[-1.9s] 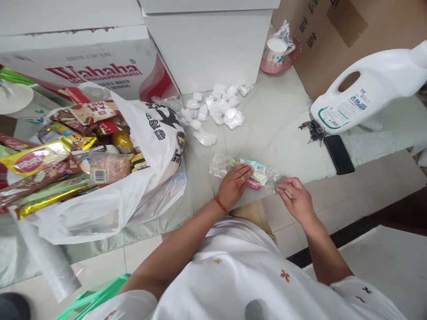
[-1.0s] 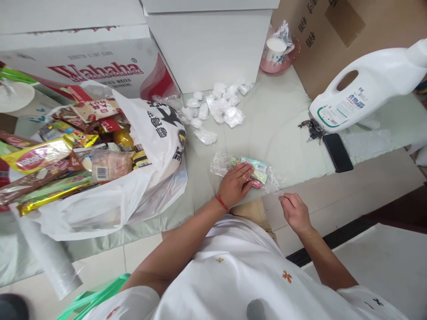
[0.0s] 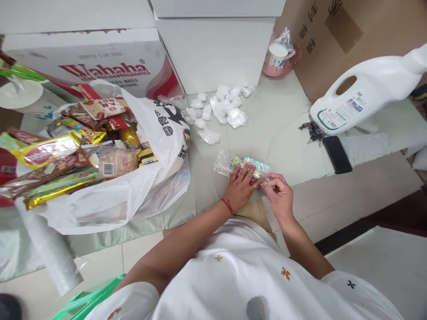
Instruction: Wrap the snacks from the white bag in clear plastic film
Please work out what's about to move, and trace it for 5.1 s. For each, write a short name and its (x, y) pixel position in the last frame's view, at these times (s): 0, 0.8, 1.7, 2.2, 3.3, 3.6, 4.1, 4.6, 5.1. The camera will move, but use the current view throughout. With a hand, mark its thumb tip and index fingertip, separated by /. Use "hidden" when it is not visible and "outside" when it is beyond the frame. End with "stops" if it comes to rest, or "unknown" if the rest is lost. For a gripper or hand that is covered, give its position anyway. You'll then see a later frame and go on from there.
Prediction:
green and red snack packets in clear film: (251, 169) (243, 165) (240, 164) (240, 166) (234, 162) stops
left hand: (253, 186)/(262, 180) (247, 188)/(257, 178) (216, 167)/(219, 165) (228, 158)/(219, 160) (232, 173)/(230, 165) (238, 174)/(233, 159) (235, 176)/(236, 164) (240, 174)/(233, 172) (243, 175)/(237, 173)
right hand: (264, 182)/(268, 192) (253, 178)/(257, 157) (252, 176)/(240, 173) (250, 175)/(239, 169) (240, 167)/(238, 162) (241, 167)/(238, 170) stops

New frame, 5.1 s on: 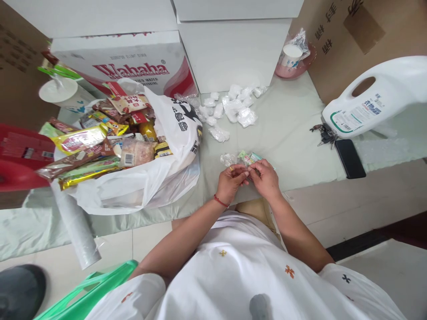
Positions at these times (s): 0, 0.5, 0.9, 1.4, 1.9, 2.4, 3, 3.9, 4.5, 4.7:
left hand: (251, 172)/(245, 171) (250, 173)/(251, 172) (251, 175)/(253, 176) (244, 174)/(245, 176) (248, 173)/(251, 172) (247, 169)/(250, 170) (246, 171)/(249, 173) (246, 170)/(248, 167) (244, 166)/(244, 168) (227, 162)/(228, 165)
right hand: (250, 168)/(247, 170) (251, 169)/(248, 170) (254, 172)/(245, 163) (252, 168)/(246, 166) (252, 168)/(246, 166) (251, 168)/(246, 166) (251, 169)/(246, 167) (251, 168)/(246, 166) (251, 168)/(249, 161) (252, 168)/(250, 158)

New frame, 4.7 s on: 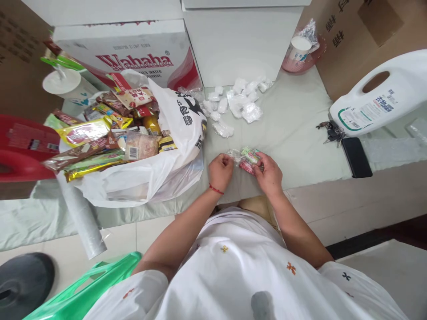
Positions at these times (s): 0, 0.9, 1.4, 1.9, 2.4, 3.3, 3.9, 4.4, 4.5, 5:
green and red snack packets in clear film: (249, 160) (247, 161) (254, 159) (258, 163) (262, 156) (245, 159) (280, 153) (306, 35) stops
left hand: (231, 158)/(232, 161) (232, 158)/(230, 159) (254, 175)/(263, 163) (267, 188)/(264, 164) (258, 160)/(256, 151) (242, 152)/(240, 147) (214, 173)/(212, 170) (208, 185)/(212, 183) (208, 185)/(212, 184) (208, 186)/(212, 187)
right hand: (255, 164)/(254, 154) (254, 166)/(251, 157) (256, 166)/(257, 152) (276, 164)/(274, 149) (261, 163)/(256, 153) (257, 163)/(250, 163) (291, 151)/(293, 156) (315, 60)/(303, 77) (291, 88)/(286, 99) (239, 104)/(239, 98)

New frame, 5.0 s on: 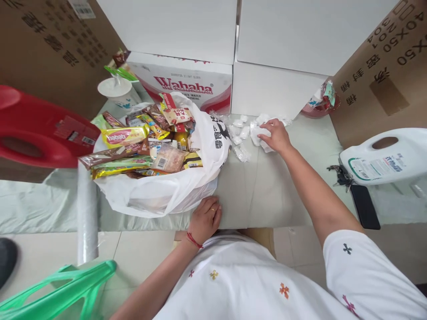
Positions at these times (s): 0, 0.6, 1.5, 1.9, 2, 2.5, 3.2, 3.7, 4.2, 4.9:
sheet of clear plastic film: (264, 135) (258, 184) (268, 189) (261, 190) (263, 187) (271, 196) (278, 197) (275, 202) (275, 199) (265, 196)
left hand: (219, 208)/(223, 209) (261, 187)/(255, 193) (255, 198)/(251, 198) (257, 185)/(250, 190) (251, 180)/(246, 189) (251, 188)/(245, 188) (273, 198)/(264, 197) (260, 187)/(253, 191) (246, 180)/(238, 183) (245, 185)/(237, 187)
right hand: (261, 135)/(261, 130) (266, 188)/(265, 188) (268, 191)/(268, 193) (268, 197)/(267, 198) (272, 197)/(271, 198) (286, 186)/(285, 190) (289, 187)/(278, 193) (299, 186)/(298, 193) (315, 187)/(314, 192) (299, 197)/(295, 195)

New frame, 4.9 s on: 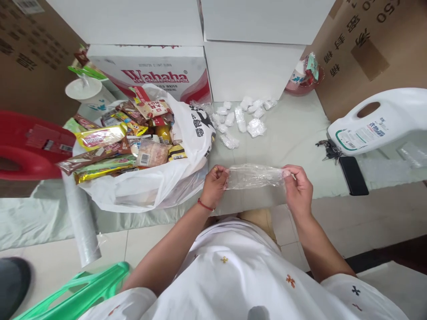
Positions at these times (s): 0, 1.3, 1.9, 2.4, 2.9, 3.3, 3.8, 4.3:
sheet of clear plastic film: (254, 177) (257, 170) (257, 176) (263, 175) (263, 177) (265, 182) (265, 179) (262, 175)
left hand: (233, 170)/(226, 173) (258, 171)/(253, 182) (226, 191)/(216, 199) (255, 176)/(253, 165) (253, 177)/(245, 160) (253, 186)/(244, 163) (255, 192)/(246, 164) (246, 174)/(241, 158)
right hand: (286, 173)/(282, 172) (283, 163)/(280, 167) (283, 148)/(285, 151) (281, 145)/(282, 149) (291, 170)/(294, 170) (304, 175)/(306, 180) (273, 142)/(274, 144) (268, 168)/(262, 159)

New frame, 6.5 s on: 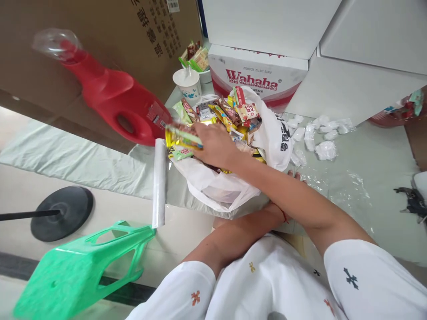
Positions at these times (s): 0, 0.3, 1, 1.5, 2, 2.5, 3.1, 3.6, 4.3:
sheet of clear plastic film: (334, 191) (334, 191) (334, 191) (334, 191) (334, 191) (334, 201) (344, 204) (343, 204) (346, 193)
bunch of yellow, green and red snack bars: (185, 135) (340, 72) (332, 188) (322, 192) (322, 197) (322, 197) (328, 199) (325, 202) (325, 195)
right hand: (191, 144)/(192, 133) (310, 88)/(307, 81) (324, 185)/(331, 185) (317, 198)/(325, 190) (298, 235)/(298, 219) (332, 238)/(326, 237) (370, 236)/(359, 233) (363, 229)/(355, 232) (367, 207)/(358, 197)

